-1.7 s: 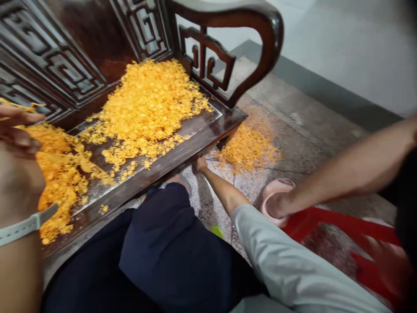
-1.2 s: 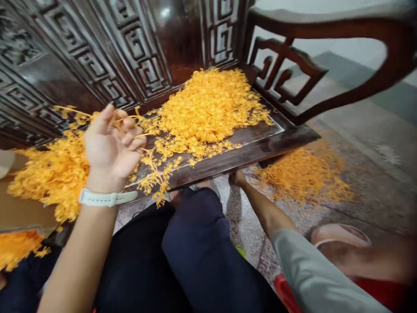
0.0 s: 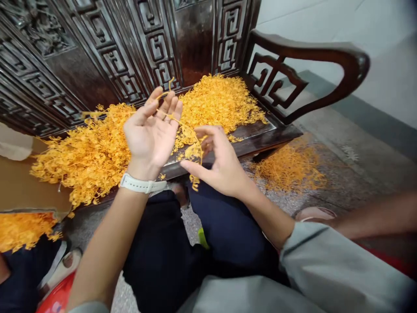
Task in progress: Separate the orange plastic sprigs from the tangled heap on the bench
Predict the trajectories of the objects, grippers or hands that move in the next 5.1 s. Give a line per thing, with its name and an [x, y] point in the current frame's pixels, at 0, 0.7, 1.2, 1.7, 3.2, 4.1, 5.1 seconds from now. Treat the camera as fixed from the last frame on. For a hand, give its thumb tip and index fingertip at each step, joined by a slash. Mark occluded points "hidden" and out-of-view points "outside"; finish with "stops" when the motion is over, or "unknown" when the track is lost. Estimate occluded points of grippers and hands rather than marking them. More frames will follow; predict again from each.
orange plastic sprig: [184, 135] [199, 110] [182, 123] [185, 128] [173, 130] [164, 126] [166, 118]
left hand: [159, 88]/[168, 91] [197, 102]/[196, 109] [188, 115]/[183, 117] [189, 112]/[187, 120] [176, 118]/[180, 144] [180, 111]/[176, 111] [188, 108]/[187, 116]
right hand: [184, 162]/[192, 137] [216, 102]/[217, 109] [193, 121]/[200, 129] [188, 118]/[192, 117] [208, 116]/[214, 122] [199, 105]/[197, 110] [193, 103]/[202, 116]

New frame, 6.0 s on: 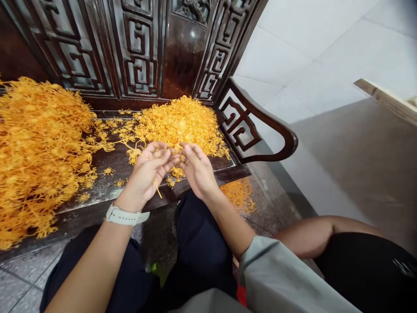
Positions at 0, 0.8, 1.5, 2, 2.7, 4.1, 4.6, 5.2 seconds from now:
orange plastic sprig: [145, 155] [139, 147] [156, 141] [132, 153] [137, 153] [224, 160] [244, 182] [225, 195]
left hand: [171, 151]/[163, 146] [184, 159]/[178, 163] [196, 170]/[179, 179] [171, 153]/[173, 153] [175, 150]/[174, 154] [217, 174]/[207, 183] [219, 189]/[208, 188] [193, 198]/[186, 193]
right hand: [186, 147]/[185, 148] [206, 140]/[211, 141] [189, 149]/[191, 159] [198, 142]/[197, 138] [185, 159]/[186, 160] unknown

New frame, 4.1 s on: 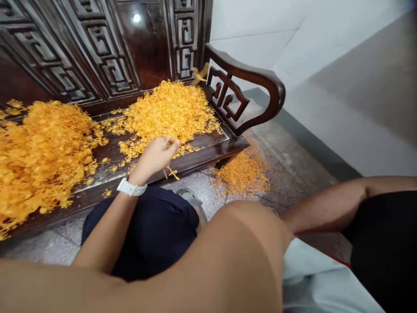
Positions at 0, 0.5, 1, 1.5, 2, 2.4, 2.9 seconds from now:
orange plastic sprig: [179, 130] [200, 147] [186, 163] [208, 160] [228, 184] hidden hidden
left hand: [176, 145]/[169, 155] [175, 157]/[171, 160] [155, 170]/[155, 168] [175, 178]/[176, 151] [114, 199]/[108, 199] [99, 162]/[105, 157] [37, 201]/[26, 199]

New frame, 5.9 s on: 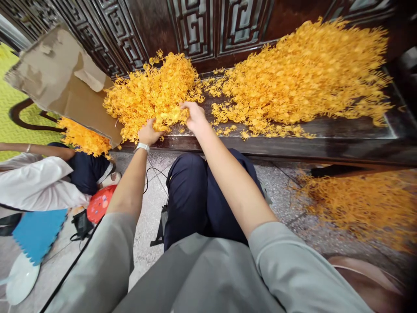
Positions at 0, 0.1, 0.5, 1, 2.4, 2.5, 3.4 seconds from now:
orange plastic sprig: [173, 115] [177, 110] [194, 91] [203, 65] [236, 72] [240, 64] [277, 101]
left hand: [166, 131]/[154, 120] [166, 130]/[154, 120] [169, 126]/[155, 115] [193, 110]/[190, 118] [225, 90]/[229, 82] [223, 69]/[229, 55] [242, 94]/[249, 82]
right hand: [182, 105]/[184, 105] [189, 98]/[190, 98] [208, 85]/[202, 85] [226, 69]/[215, 80] [246, 55]/[248, 71] [265, 59]/[273, 69] [358, 87]/[371, 106]

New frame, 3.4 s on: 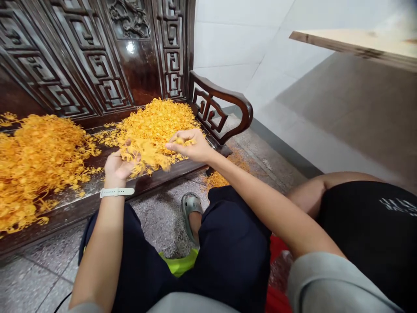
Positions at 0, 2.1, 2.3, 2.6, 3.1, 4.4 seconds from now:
orange plastic sprig: [147, 153] [115, 190] [123, 191] [127, 182] [135, 175] [132, 178]
left hand: [127, 149]/[127, 141] [132, 167]/[124, 178] [143, 176]/[141, 183] [144, 180]/[145, 183] [139, 175]/[145, 175] [142, 175]/[139, 181]

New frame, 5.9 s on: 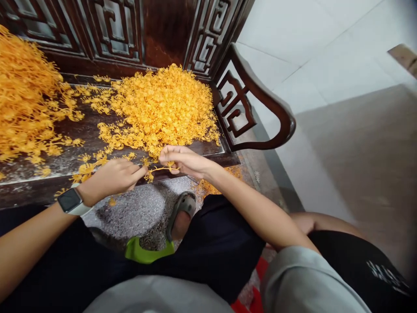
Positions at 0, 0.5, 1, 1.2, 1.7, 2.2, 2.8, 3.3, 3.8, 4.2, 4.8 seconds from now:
orange plastic sprig: [124, 170] [111, 168] [116, 167] [118, 171] [133, 182] [137, 168] [118, 177] [134, 166] [146, 155] [158, 154] [166, 170]
left hand: [139, 173]/[142, 175] [129, 169]/[132, 171] [134, 168]/[132, 171] [140, 170]/[138, 171] [149, 177]/[144, 181] [143, 159]/[143, 163] [133, 162]/[128, 170] [138, 139]/[128, 150] [167, 122]/[158, 138] [186, 128]/[163, 148] [182, 142]/[179, 141]
right hand: [160, 162]/[165, 160] [200, 128]/[210, 128] [202, 122]/[200, 117] [192, 130]/[194, 123] [153, 161]/[154, 158] [169, 121]/[178, 129] [215, 79]/[218, 85] [177, 102]/[177, 104] [155, 111]/[162, 129] [169, 88]/[184, 121] [217, 78]/[218, 100]

